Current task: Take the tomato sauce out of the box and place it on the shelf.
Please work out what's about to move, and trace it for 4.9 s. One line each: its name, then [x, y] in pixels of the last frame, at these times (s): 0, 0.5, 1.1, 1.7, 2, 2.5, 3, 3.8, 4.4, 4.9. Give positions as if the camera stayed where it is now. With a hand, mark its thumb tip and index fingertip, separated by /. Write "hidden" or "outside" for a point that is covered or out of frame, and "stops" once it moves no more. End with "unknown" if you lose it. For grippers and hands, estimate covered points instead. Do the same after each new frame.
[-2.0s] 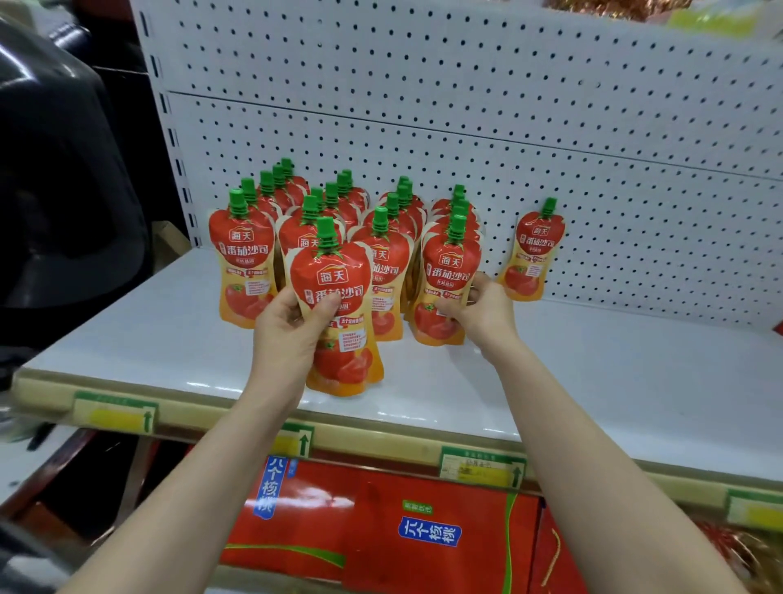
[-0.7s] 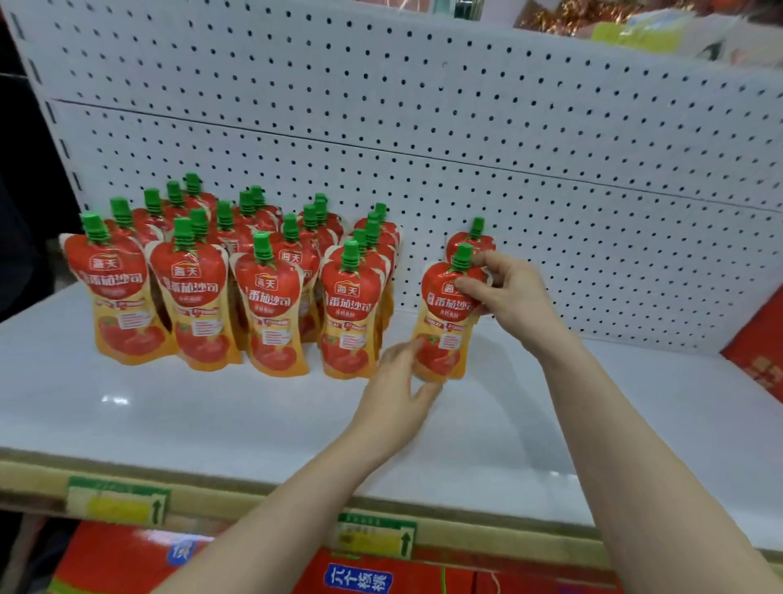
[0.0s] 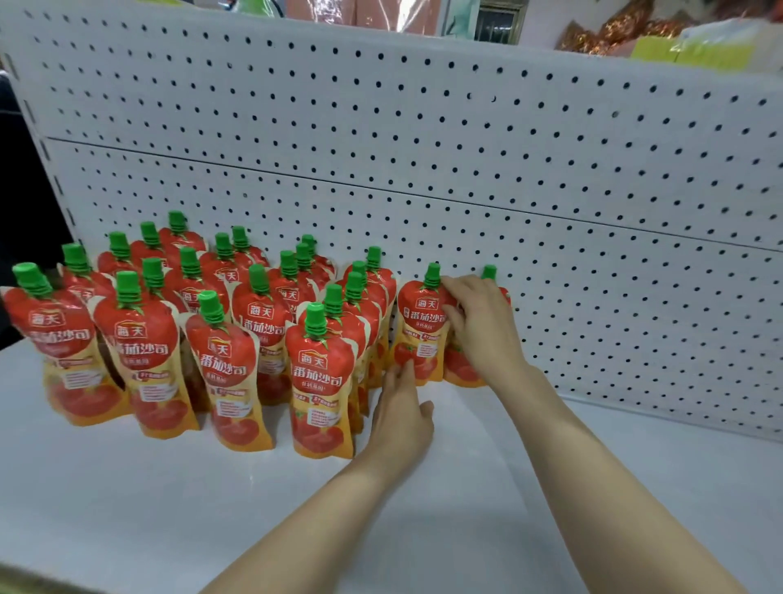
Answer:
tomato sauce pouch with green cap: hidden hidden hidden outside outside outside outside outside [413, 576] [415, 379]
tomato sauce pouch with green cap: hidden hidden hidden outside outside outside outside outside [135, 593] [257, 473]
left hand: [427, 396]/[406, 351] [438, 416]/[432, 371] outside outside outside outside outside outside [150, 442]/[160, 480] [250, 383]/[264, 389]
right hand: [447, 304]/[440, 283] [477, 333]/[478, 299] outside outside outside outside outside outside [477, 441]/[472, 465] [439, 332]/[440, 331]

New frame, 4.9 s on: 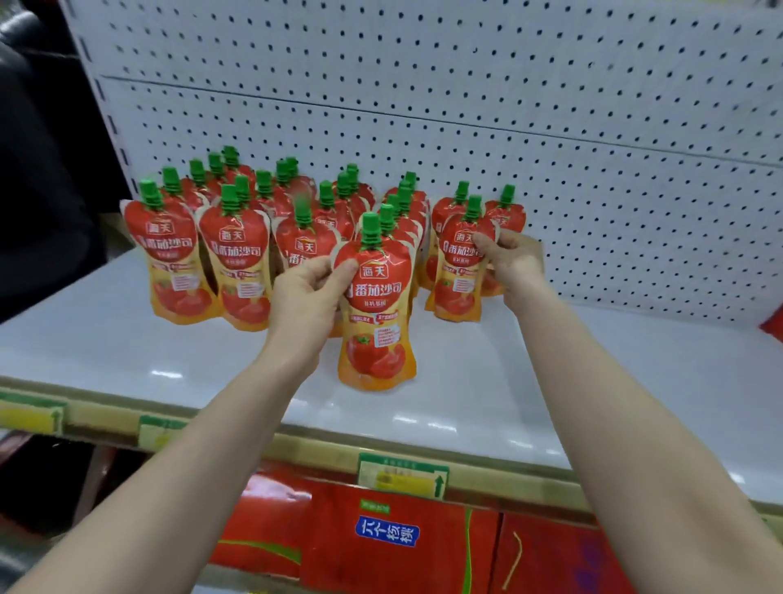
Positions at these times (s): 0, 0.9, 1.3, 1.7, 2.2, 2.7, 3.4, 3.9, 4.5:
tomato sauce pouch with green cap: [462, 263] [463, 241] [463, 241] [463, 241] [463, 241] hidden hidden hidden hidden
tomato sauce pouch with green cap: [374, 306] [411, 321] [485, 310] [464, 274] [456, 263] [451, 268] stops
left hand: [352, 256]/[363, 259] [393, 270]/[401, 271] [446, 324]/[448, 311] [457, 333]/[444, 303] [454, 327]/[435, 296] [470, 378]/[485, 354] outside outside outside
right hand: [472, 236]/[473, 235] [474, 235]/[466, 256] [512, 270]/[509, 276] [489, 246]/[485, 249] [477, 239]/[474, 236] [575, 380]/[564, 375] outside outside outside

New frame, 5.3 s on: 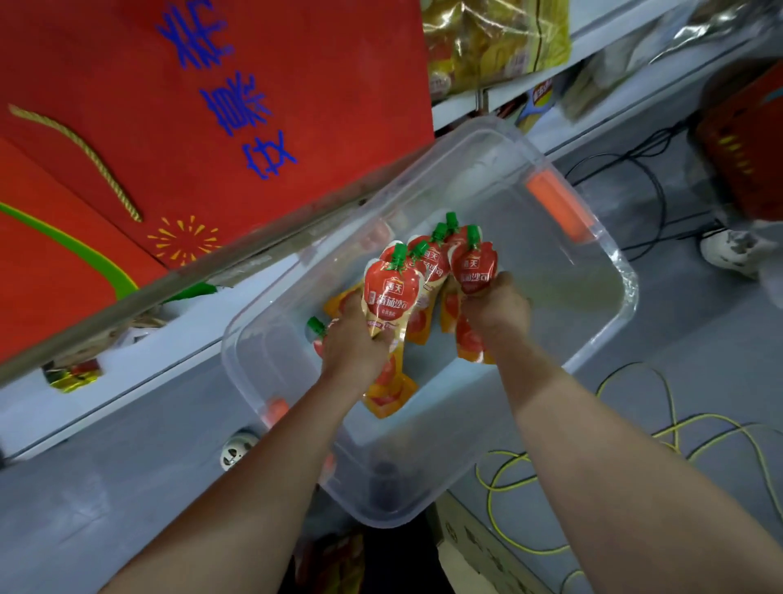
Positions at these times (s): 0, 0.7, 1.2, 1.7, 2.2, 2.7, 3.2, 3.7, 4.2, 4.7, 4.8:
right hand: [460, 291]/[484, 290] outside unknown

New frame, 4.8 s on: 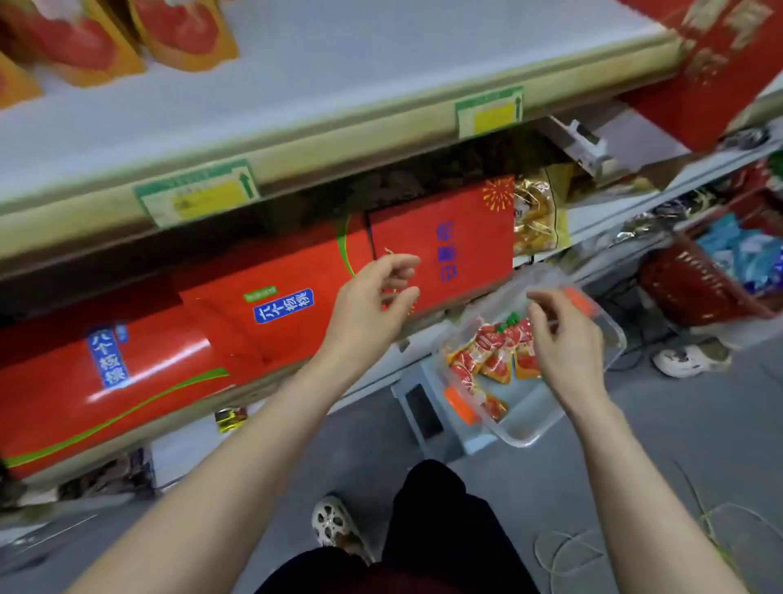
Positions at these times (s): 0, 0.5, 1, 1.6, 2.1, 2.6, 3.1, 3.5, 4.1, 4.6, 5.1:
tomato sauce pouch with green cap: [526, 350] [526, 350] [525, 349] [550, 349] [551, 340] [467, 185] outside outside outside outside outside
tomato sauce pouch with green cap: [475, 353] [475, 353] [481, 352] [513, 339] [464, 342] [311, 181] outside outside outside outside outside
left hand: [412, 293]/[419, 263] [492, 359]/[487, 342] [475, 371]/[466, 347] [523, 350]/[504, 336] [473, 342]/[463, 333] [319, 193]/[311, 168] outside outside outside outside [285, 29]/outside
right hand: [535, 306]/[527, 296] [550, 365]/[551, 355] [522, 351]/[536, 347] [543, 358]/[540, 349] [548, 326]/[545, 326] [467, 151]/[469, 151] outside outside outside outside outside

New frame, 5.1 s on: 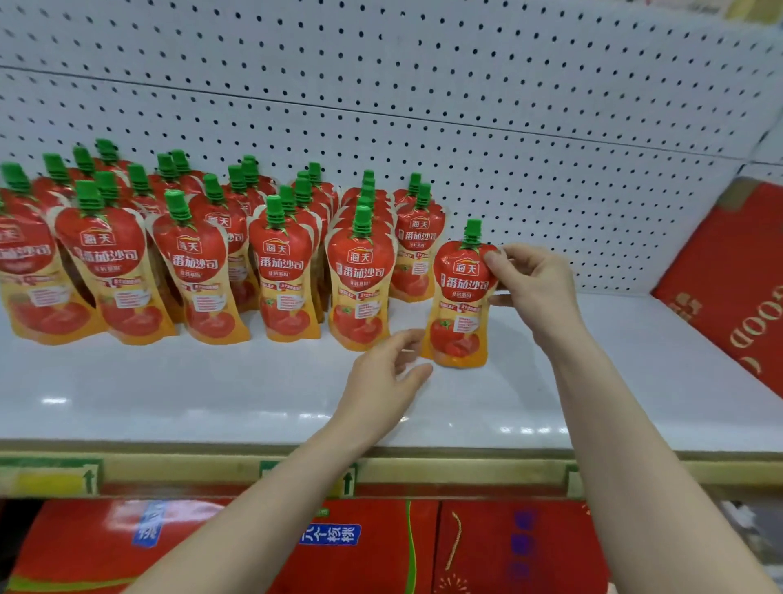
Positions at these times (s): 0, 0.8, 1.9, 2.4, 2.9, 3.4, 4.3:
tomato sauce pouch with green cap: [462, 299] [423, 258] hidden hidden hidden hidden [395, 345]
tomato sauce pouch with green cap: outside outside outside outside outside outside [361, 534]
left hand: [429, 361]/[424, 328] [440, 339]/[416, 298] outside outside outside outside [362, 535]/[363, 504]
right hand: [490, 253]/[484, 270] [446, 223]/[445, 237] outside outside outside outside [546, 517]/[540, 503]

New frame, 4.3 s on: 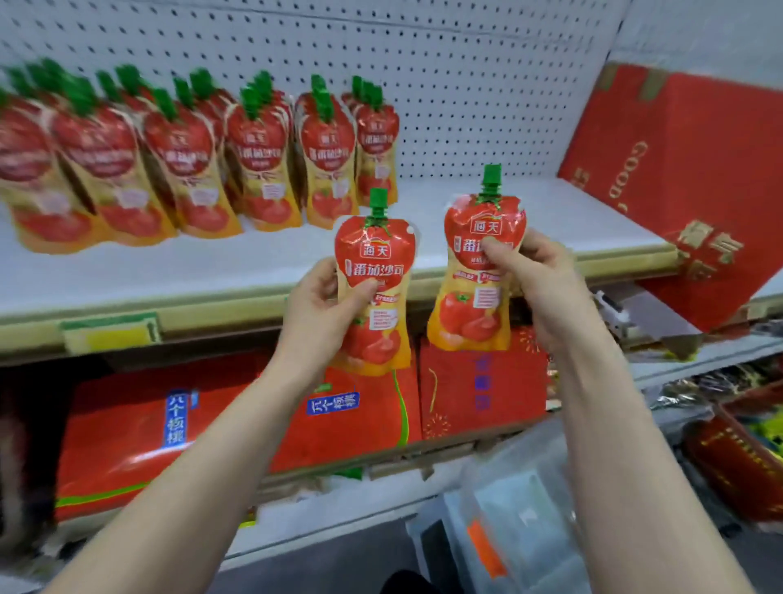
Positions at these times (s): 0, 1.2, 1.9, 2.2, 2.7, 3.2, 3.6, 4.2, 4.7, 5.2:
tomato sauce pouch with green cap: [478, 267] [376, 145] [373, 94] [373, 94] hidden hidden hidden hidden hidden hidden
tomato sauce pouch with green cap: [373, 289] [323, 179] [402, 159] [384, 164] [375, 160] [377, 162] [377, 162] [381, 148] [354, 131] [354, 131]
left hand: [375, 284]/[372, 266] [321, 171]/[310, 156] [327, 115]/[307, 60] [321, 128]/[321, 75] [308, 114]/[322, 77] [312, 117]/[323, 74] [318, 120]/[326, 74] [312, 117]/[317, 72] [260, 114]/[236, 64] [245, 114]/[233, 63]
right hand: [482, 245]/[478, 244] [384, 133]/[398, 130] [409, 136]/[407, 134] [392, 140]/[390, 136] [390, 132]/[388, 123] [397, 113]/[394, 108] [401, 109]/[397, 105] [397, 112]/[396, 101] [332, 118]/[332, 109] [334, 124]/[330, 102]

